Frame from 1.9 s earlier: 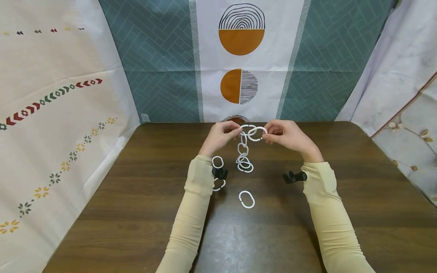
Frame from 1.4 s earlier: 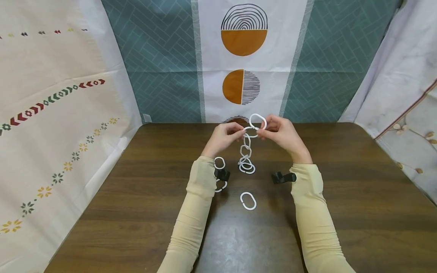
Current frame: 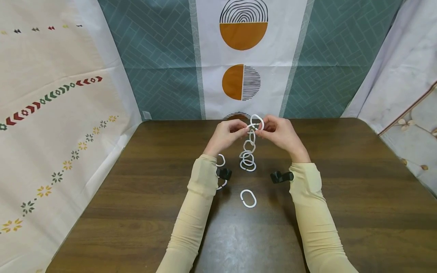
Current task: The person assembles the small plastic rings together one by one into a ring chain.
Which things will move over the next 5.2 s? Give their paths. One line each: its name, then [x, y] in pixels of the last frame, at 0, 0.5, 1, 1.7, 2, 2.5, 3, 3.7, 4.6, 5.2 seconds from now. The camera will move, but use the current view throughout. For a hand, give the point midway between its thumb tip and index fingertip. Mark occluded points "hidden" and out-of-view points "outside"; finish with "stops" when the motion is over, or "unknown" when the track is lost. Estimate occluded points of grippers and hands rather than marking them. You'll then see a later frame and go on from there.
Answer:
white plastic ring: [257, 123] [256, 127] [258, 132] [254, 126] [255, 126] [257, 131] [253, 132] [249, 131] [250, 134] [251, 135]
white plastic ring: [249, 199] [249, 199] [249, 199] [249, 199] [249, 199] [249, 199] [249, 199] [249, 199] [248, 198] [252, 172]
right hand: [257, 131] [258, 129] [256, 130] [260, 130] [261, 126] [261, 127] [258, 129] [251, 165] [247, 200] [248, 172]

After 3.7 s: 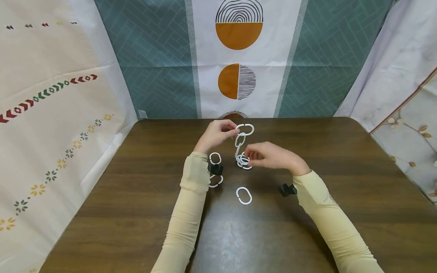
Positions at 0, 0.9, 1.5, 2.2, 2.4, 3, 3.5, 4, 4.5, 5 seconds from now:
white plastic ring: [244, 130] [246, 132] [246, 133] [246, 134] [245, 135] [247, 137] [245, 140] [243, 140] [244, 143] [241, 143]
white plastic ring: [244, 196] [243, 195] [247, 170] [251, 126] [250, 127] [249, 130] [248, 128] [248, 127] [247, 132] [244, 133]
right hand: [246, 163] [243, 197] [243, 169] [247, 122] [247, 123] [247, 125] [247, 124] [248, 124] [250, 127] [250, 131]

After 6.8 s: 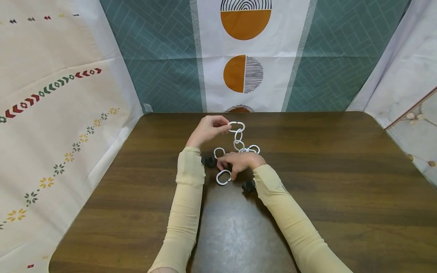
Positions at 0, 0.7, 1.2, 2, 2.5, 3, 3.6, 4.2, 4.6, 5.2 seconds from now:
white plastic ring chain: [240, 141] [238, 138] [244, 147] [244, 148] stops
white plastic ring: [236, 127] [235, 128] [235, 128] [237, 129] [238, 129] [239, 130] [246, 138] [241, 138] [249, 135] [249, 137]
white plastic ring: [224, 177] [227, 173] [235, 144] [243, 121] [242, 122] [240, 127] [245, 132] [243, 125] [245, 126] [246, 128]
left hand: [229, 127] [227, 127] [228, 128] [231, 129] [231, 129] [232, 130] [240, 134] [237, 124] [240, 131] [238, 130]
right hand: [226, 176] [232, 172] [240, 151] [242, 131] [242, 132] [243, 131] [245, 130] [244, 132] [250, 125] [250, 124]

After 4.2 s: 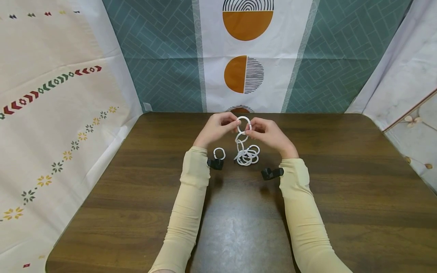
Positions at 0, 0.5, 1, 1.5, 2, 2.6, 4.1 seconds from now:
white plastic ring chain: [246, 148] [247, 148] [247, 149] [245, 151] [240, 140] [243, 142] [245, 150]
white plastic ring: [241, 138] [250, 136] [249, 137] [244, 138] [240, 137] [240, 139] hidden
white plastic ring: [244, 125] [246, 126] [247, 128] [240, 130] [236, 131] [236, 131] [240, 134]
white plastic ring: [219, 154] [219, 154] [219, 154] [219, 154] [219, 154] [224, 160] [249, 133]
left hand: [238, 124] [240, 131] [239, 130] [232, 132] [228, 133] [228, 133] [233, 134]
right hand: [245, 132] [250, 125] [250, 125] [242, 133] [223, 158] [227, 165] [246, 126]

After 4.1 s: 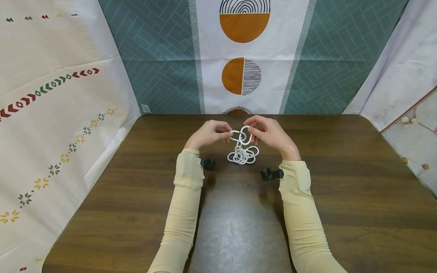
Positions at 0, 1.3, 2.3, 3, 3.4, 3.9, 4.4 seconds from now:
white plastic ring chain: [242, 152] [240, 150] [227, 153] [246, 153] [256, 159] stops
white plastic ring: hidden hidden [215, 152] [229, 152] [241, 161] [237, 158] [233, 158]
white plastic ring: hidden hidden [205, 144] [217, 148] [229, 160] [224, 159] [221, 157]
white plastic ring: [238, 136] [231, 140] [193, 136] [203, 145] [217, 158] [212, 158] [209, 155]
white plastic ring: [246, 135] [234, 129] [188, 126] [191, 140] [207, 153] [201, 153] [196, 152]
left hand: [231, 136] [229, 130] [183, 127] [184, 141] [199, 153] [195, 154] [190, 152]
right hand: [244, 128] [241, 130] [270, 152] [302, 148] [312, 149] [300, 153] [311, 157]

